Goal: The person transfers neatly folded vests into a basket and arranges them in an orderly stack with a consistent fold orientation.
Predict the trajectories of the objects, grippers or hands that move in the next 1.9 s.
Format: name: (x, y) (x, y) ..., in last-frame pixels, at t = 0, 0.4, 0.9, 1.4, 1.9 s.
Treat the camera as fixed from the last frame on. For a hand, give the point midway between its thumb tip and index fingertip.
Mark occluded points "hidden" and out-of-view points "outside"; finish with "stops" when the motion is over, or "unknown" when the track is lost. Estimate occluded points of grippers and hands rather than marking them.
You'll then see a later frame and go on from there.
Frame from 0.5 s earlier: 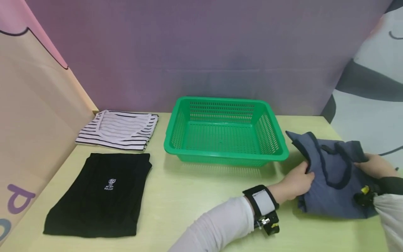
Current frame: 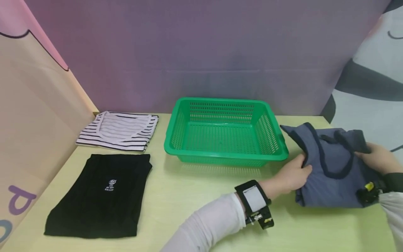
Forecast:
folded blue vest with dark trim: (331, 168) (327, 164) (313, 149) (289, 139) (273, 131)
left hand: (311, 158) (305, 152) (281, 135) (253, 124) (235, 116)

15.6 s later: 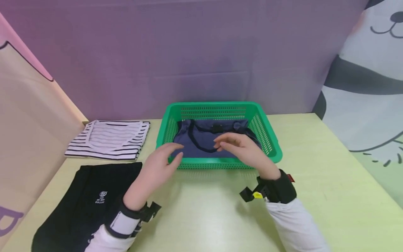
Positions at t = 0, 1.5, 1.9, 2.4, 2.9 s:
left hand: (184, 150) (139, 155) (124, 163) (116, 164) (92, 166)
right hand: (218, 144) (192, 154) (170, 165) (143, 170) (136, 163)

